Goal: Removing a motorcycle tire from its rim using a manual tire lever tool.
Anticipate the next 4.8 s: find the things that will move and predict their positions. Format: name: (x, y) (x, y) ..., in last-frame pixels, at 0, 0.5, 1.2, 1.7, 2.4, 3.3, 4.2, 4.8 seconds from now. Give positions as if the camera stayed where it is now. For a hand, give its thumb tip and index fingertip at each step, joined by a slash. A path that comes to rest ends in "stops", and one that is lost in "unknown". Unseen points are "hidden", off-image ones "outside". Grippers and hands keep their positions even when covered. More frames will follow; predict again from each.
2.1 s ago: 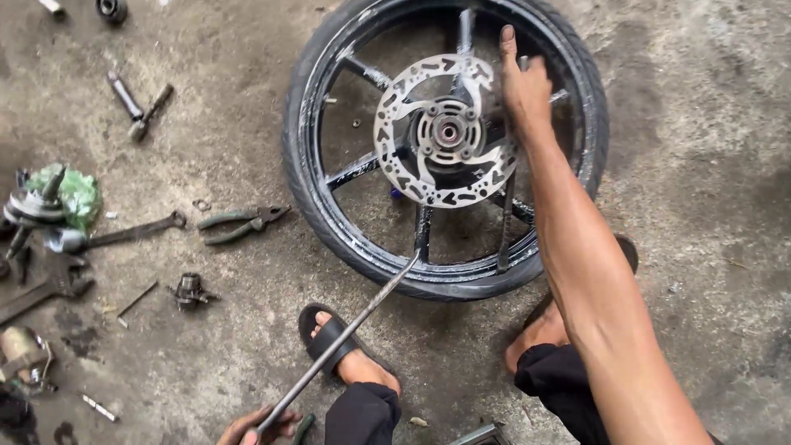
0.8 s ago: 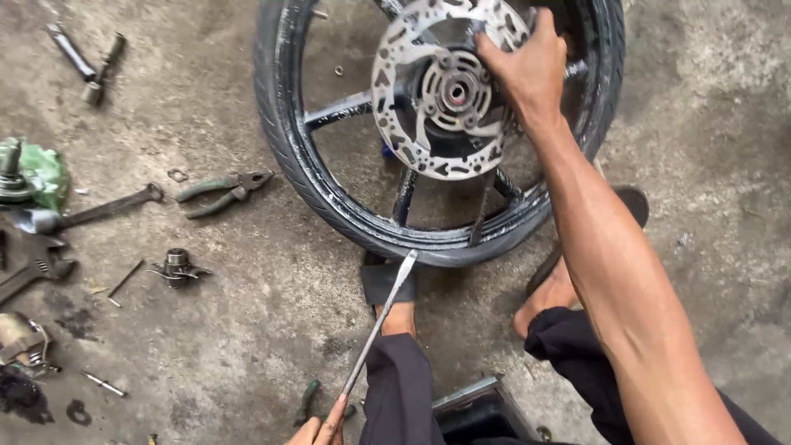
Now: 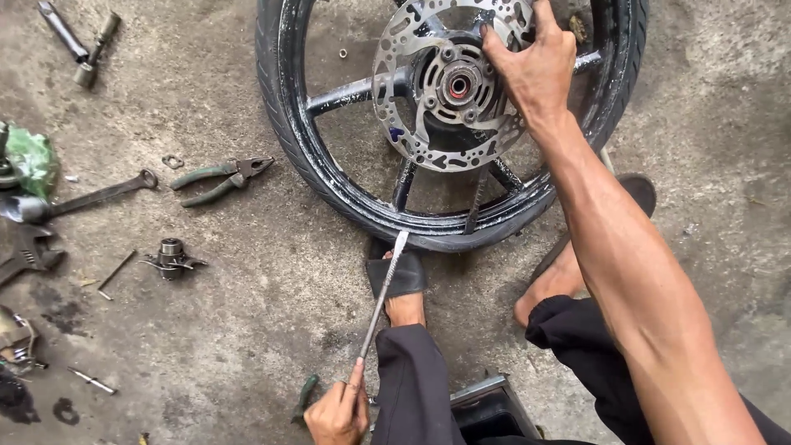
motorcycle wheel with tire and brake disc: (455, 84) (457, 93) (461, 71) (441, 69) (454, 75) (452, 83) stops
long steel tire lever: (374, 318) (362, 319) (365, 302) (599, 113) (464, 50) (302, 241) (343, 321) (367, 322)
left hand: (354, 382)/(356, 359) (328, 381)/(338, 348) (352, 338)/(340, 316) outside outside (234, 249)/(253, 237) (320, 383)/(323, 372) (346, 377)/(353, 343)
right hand: (487, 26)/outside (481, 35)/outside (489, 16)/(517, 27) (478, 12)/(526, 2) (497, 11)/(527, 11) (482, 30)/(514, 23) (483, 25)/(518, 23) (472, 27)/(510, 24)

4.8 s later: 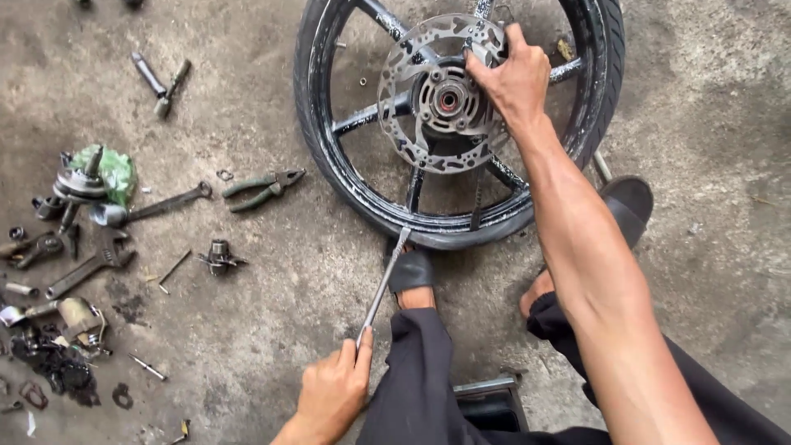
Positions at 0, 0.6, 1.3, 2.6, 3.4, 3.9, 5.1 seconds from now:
long steel tire lever: (374, 308) (504, 174) (455, 83) (333, 305) (372, 318) (419, 268) (363, 277)
ribbed steel tire lever: (487, 133) (490, 134) (493, 134) (501, 128) (499, 132) (510, 130) (509, 131)
left hand: (353, 357)/(360, 325) (545, 131)/(523, 135) outside (284, 346)/(298, 318) (348, 375)/(358, 338) (492, 283)/(466, 256) (360, 283)/(338, 240)
right hand: (469, 52)/(503, 47) (489, 50)/(523, 36) (491, 46)/(515, 44) (472, 43)/(504, 33) (466, 52)/(495, 42) (488, 47)/(515, 39) (491, 51)/(514, 45)

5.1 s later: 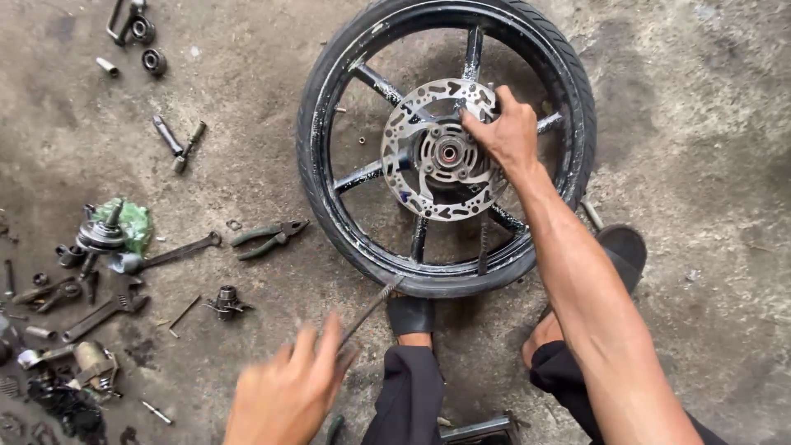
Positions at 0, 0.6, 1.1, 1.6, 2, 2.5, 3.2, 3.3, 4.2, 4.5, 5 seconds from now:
long steel tire lever: (349, 334) (317, 269) (339, 357) (392, 382) (389, 373) (376, 348) (479, 179) (470, 181) (347, 347) (331, 286) (347, 365)
ribbed steel tire lever: (487, 183) (484, 182) (497, 178) (496, 178) (492, 176) (493, 173) (491, 171) (492, 174) (497, 166) (496, 169) (502, 169)
left hand: (347, 340)/(325, 300) (253, 263)/(265, 252) (286, 398)/(292, 366) outside/(373, 430) outside/(379, 418) (350, 400)/(362, 361) (546, 102)/(522, 90) (535, 89)/(513, 82) (299, 395)/(293, 372) (262, 282)/(272, 271) (309, 414)/(303, 425)
right hand: (464, 113)/(486, 106) (462, 110)/(484, 98) (453, 113)/(479, 92) (449, 117)/(479, 99) (443, 113)/(474, 99) (444, 107)/(478, 101) (462, 115)/(491, 76) (463, 113)/(491, 94) (460, 113)/(482, 87) (461, 114)/(482, 95) (462, 117)/(486, 98)

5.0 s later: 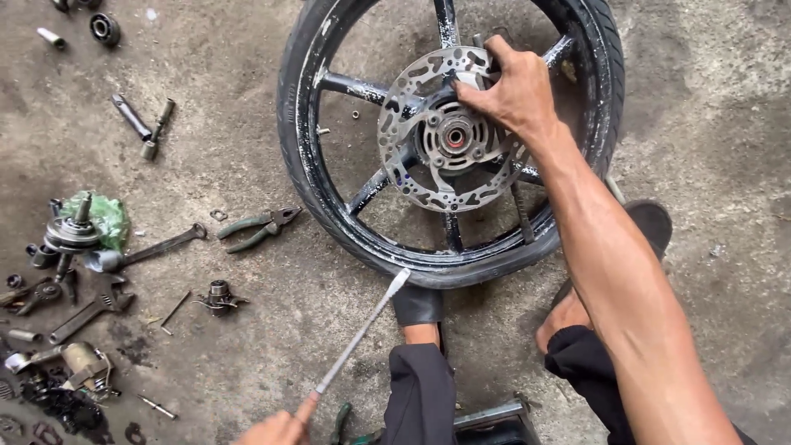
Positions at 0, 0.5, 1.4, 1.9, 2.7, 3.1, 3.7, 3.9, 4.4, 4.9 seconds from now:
motorcycle wheel with tire and brake disc: (451, 130) (456, 135) (466, 130) (468, 114) (461, 126) (455, 126) (458, 130) (460, 137) (474, 128) (471, 129)
long steel tire lever: (345, 354) (384, 359) (372, 349) (470, 262) (359, 187) (338, 241) (324, 305) (340, 338) (372, 343) (385, 345)
ribbed steel tire lever: (503, 142) (505, 147) (513, 143) (517, 139) (513, 141) (507, 132) (511, 132) (515, 131) (521, 121) (525, 119)
left hand: (310, 406)/(305, 417) (365, 423)/(373, 397) (344, 409)/(358, 377) (512, 195)/(504, 190) (299, 36)/(284, 45) (299, 175)/(290, 161) (273, 335)/(275, 318) (283, 382)/(287, 359) (334, 403)/(340, 383) (346, 408)/(357, 384)
right hand: (455, 82)/(483, 58) (459, 82)/(481, 60) (465, 79)/(489, 66) (467, 74)/(499, 52) (458, 89)/(477, 59) (434, 88)/(463, 57) (436, 91)/(460, 50) (442, 89)/(462, 55) (423, 75)/(459, 45) (440, 71)/(471, 48)

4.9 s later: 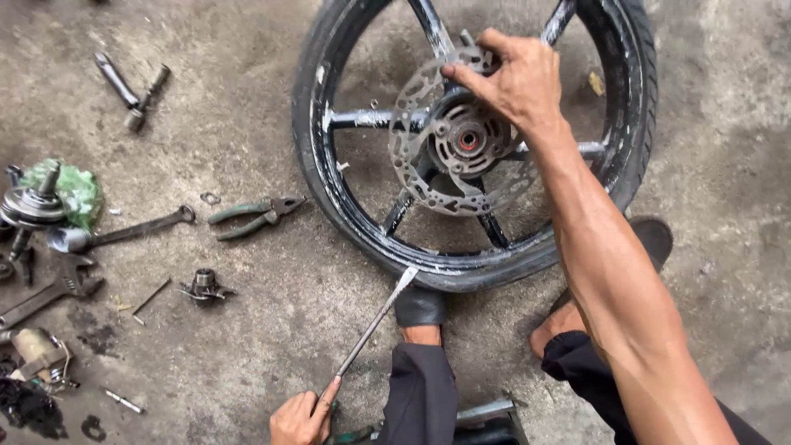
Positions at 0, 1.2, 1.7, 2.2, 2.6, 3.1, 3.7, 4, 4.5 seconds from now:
motorcycle wheel with tire and brake disc: (471, 129) (478, 124) (458, 124) (488, 122) (487, 124) (480, 119) (470, 124) (486, 113) (506, 122)
long steel tire lever: (365, 337) (393, 161) (255, 213) (341, 346) (352, 344) (354, 333) (373, 339) (355, 164) (310, 329)
ribbed steel tire lever: (525, 124) hidden (521, 116) (528, 108) (530, 106) (519, 100) (517, 105) (528, 91) (552, 77)
left hand: (322, 399)/(334, 376) outside (165, 196)/(175, 202) (295, 409)/(284, 423) (318, 412)/(319, 390) (322, 387)/(333, 370) (386, 328)/(369, 317) outside (270, 390)/(267, 375)
right hand: (446, 66)/(478, 46) (468, 49)/(492, 40) (444, 58)/(468, 39) (435, 75)/(464, 44) (415, 79)/(443, 48) (411, 78)/(439, 48) (404, 78)/(435, 49) (416, 59)/(441, 45) (412, 128)/(416, 86)

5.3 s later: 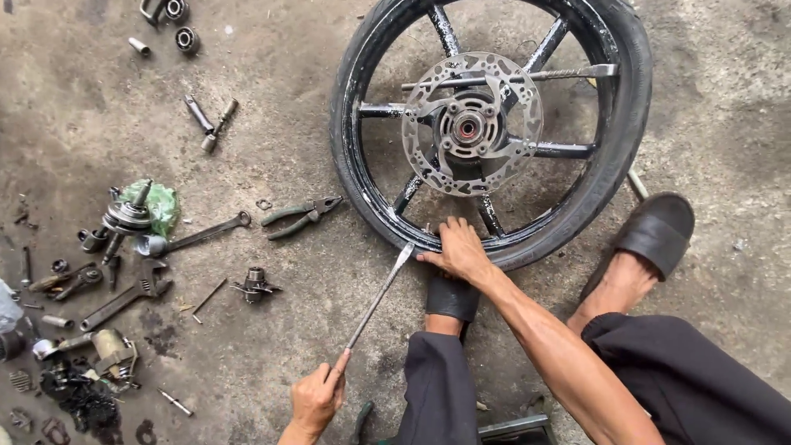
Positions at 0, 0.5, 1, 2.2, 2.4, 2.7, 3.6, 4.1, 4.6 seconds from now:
motorcycle wheel with tire and brake disc: (484, 124) (480, 129) (473, 126) (467, 126) (467, 124) (467, 124) (474, 124) (462, 126) (468, 109)
long steel tire lever: (368, 315) (364, 322) (390, 155) (352, 323) (358, 313) (416, 169) (340, 331) (379, 332) (374, 168)
left hand: (339, 369)/(345, 349) (336, 362)/(344, 340) (390, 57)/(387, 63) (320, 376)/(322, 354) (340, 373)/(342, 348) (431, 93)/(419, 91) (284, 388)/(282, 378) (358, 380)/(361, 353) (321, 113)/(322, 128)
right hand: (418, 259)/(443, 238) (417, 259)/(444, 240) (462, 272)/(447, 232) (416, 273)/(428, 235) (424, 284)/(431, 230) (458, 274)/(443, 234) (431, 280)/(444, 244) (432, 293)/(440, 236) (489, 267)/(464, 231)

